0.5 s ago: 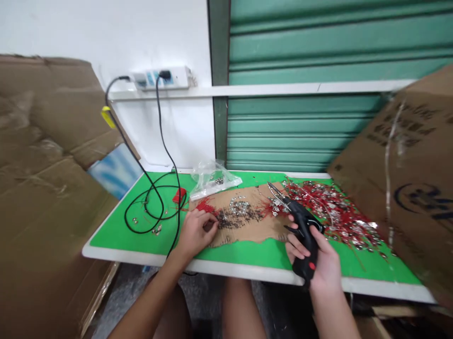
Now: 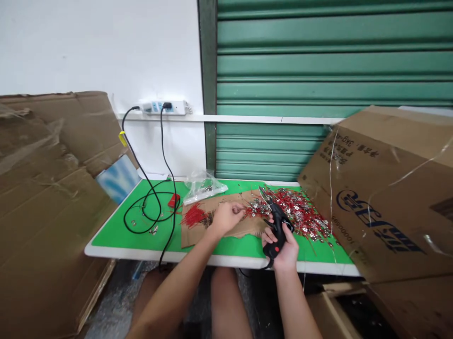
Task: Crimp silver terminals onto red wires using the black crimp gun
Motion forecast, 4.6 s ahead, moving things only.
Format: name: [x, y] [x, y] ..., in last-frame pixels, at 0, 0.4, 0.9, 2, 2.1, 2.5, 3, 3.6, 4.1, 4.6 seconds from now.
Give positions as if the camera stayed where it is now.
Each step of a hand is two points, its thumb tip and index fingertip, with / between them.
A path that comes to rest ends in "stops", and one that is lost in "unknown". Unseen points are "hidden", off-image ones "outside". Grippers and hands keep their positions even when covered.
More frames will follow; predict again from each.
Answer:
left hand: [243, 211]/[243, 211] [221, 199]/[221, 202] [228, 202]/[227, 200] [216, 217]/[217, 219] [215, 217]/[215, 219] [208, 214]/[202, 218] [195, 224]/[194, 226] [194, 221]/[191, 222] [195, 215]/[191, 212] [194, 210]/[193, 209]
right hand: [280, 222]/[276, 215] [276, 220]/[272, 217] [276, 220]/[272, 216] [274, 220]/[269, 215] stops

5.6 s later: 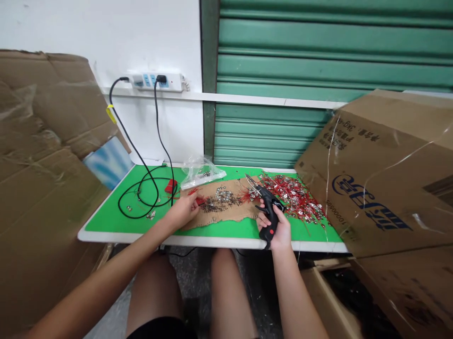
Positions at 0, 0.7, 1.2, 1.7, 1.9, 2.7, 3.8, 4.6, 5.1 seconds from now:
black crimp gun: [268, 205] [268, 206] [269, 205] [260, 203] [258, 206] [250, 211] stops
red wire with silver terminal: [197, 202] [204, 202] [204, 206] [205, 206] [207, 209] stops
left hand: [195, 207]/[200, 204] [202, 203]/[207, 199] [202, 207]/[206, 203] [203, 211]/[206, 204] stops
right hand: [271, 204]/[266, 200] [270, 204]/[267, 200] [270, 204]/[265, 201] [261, 204]/[256, 202] [258, 204]/[252, 202] [244, 211]/[241, 222] [240, 212]/[242, 224] stops

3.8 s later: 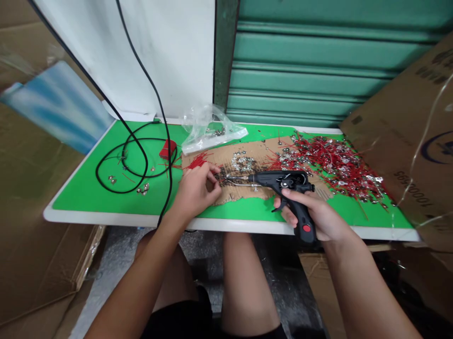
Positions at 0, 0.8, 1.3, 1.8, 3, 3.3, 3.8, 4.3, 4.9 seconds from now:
left hand: [216, 186]/[217, 176] [215, 186]/[217, 176] [215, 186]/[218, 175] [216, 185]/[218, 174] [216, 185]/[218, 173] [216, 185]/[219, 168] stops

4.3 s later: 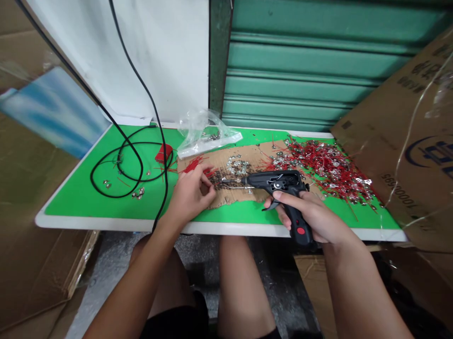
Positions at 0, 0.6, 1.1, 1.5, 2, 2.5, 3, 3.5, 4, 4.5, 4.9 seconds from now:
black crimp gun: [285, 189] [283, 190] [284, 191] [283, 191] [289, 189] [298, 185] [309, 187] [309, 184] [308, 186] [310, 185] [318, 183]
red wire with silver terminal: [214, 187] [214, 188] [214, 187] [214, 187] [215, 187] [215, 188] [214, 187] [214, 187] [215, 186] [215, 185] [245, 174]
left hand: [211, 189]/[213, 170] [210, 189]/[213, 170] [211, 189]/[213, 170] [212, 188]/[213, 170] [211, 188]/[213, 170] [211, 188]/[214, 172] [211, 188]/[216, 174] [211, 188]/[216, 179] [211, 188]/[216, 179] [210, 187]/[215, 179] [245, 175]/[249, 164]
right hand: [269, 192]/[265, 206] [271, 191]/[269, 207] [270, 192]/[270, 208] [271, 192]/[265, 205] [283, 187]/[271, 198] [297, 182]/[283, 180] [314, 183]/[295, 179] [313, 184]/[300, 175] [311, 184]/[299, 175] [314, 183]/[302, 173] [324, 185]/[311, 172]

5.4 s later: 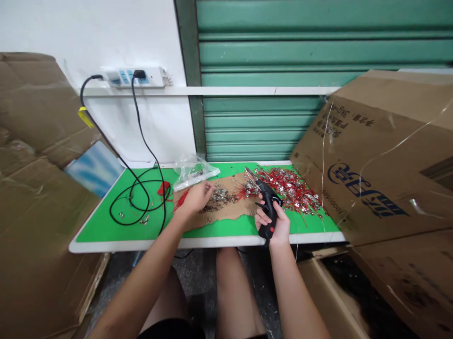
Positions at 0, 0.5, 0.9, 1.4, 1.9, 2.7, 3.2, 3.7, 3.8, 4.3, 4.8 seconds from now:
black crimp gun: [268, 202] [266, 201] [264, 201] [265, 201] [263, 201] [261, 201] [247, 209] [243, 211] stops
left hand: [213, 188]/[213, 191] [225, 190]/[223, 194] [208, 200]/[206, 206] [187, 202]/[187, 201] [189, 197]/[190, 198] [193, 214]/[197, 213] [193, 217]/[196, 215] [196, 212]/[197, 213] [197, 212]/[197, 213] [195, 212]/[196, 213] [194, 210]/[195, 211]
right hand: [269, 201]/[264, 193] [268, 201]/[261, 192] [267, 200]/[261, 194] [266, 200]/[261, 194] [264, 200]/[258, 194] [263, 200]/[256, 197] [241, 209]/[237, 218] [236, 212]/[235, 223] stops

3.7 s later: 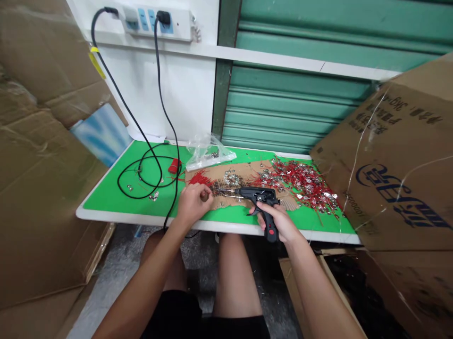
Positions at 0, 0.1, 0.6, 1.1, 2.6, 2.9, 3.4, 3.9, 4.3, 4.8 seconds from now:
right hand: [255, 201]/[250, 212] [255, 201]/[251, 212] [254, 201]/[251, 212] [254, 202]/[251, 212] [252, 201]/[251, 213] [253, 201]/[254, 213] [252, 202]/[256, 212] [252, 202]/[251, 213] [252, 201]/[249, 204] [252, 201]/[248, 202]

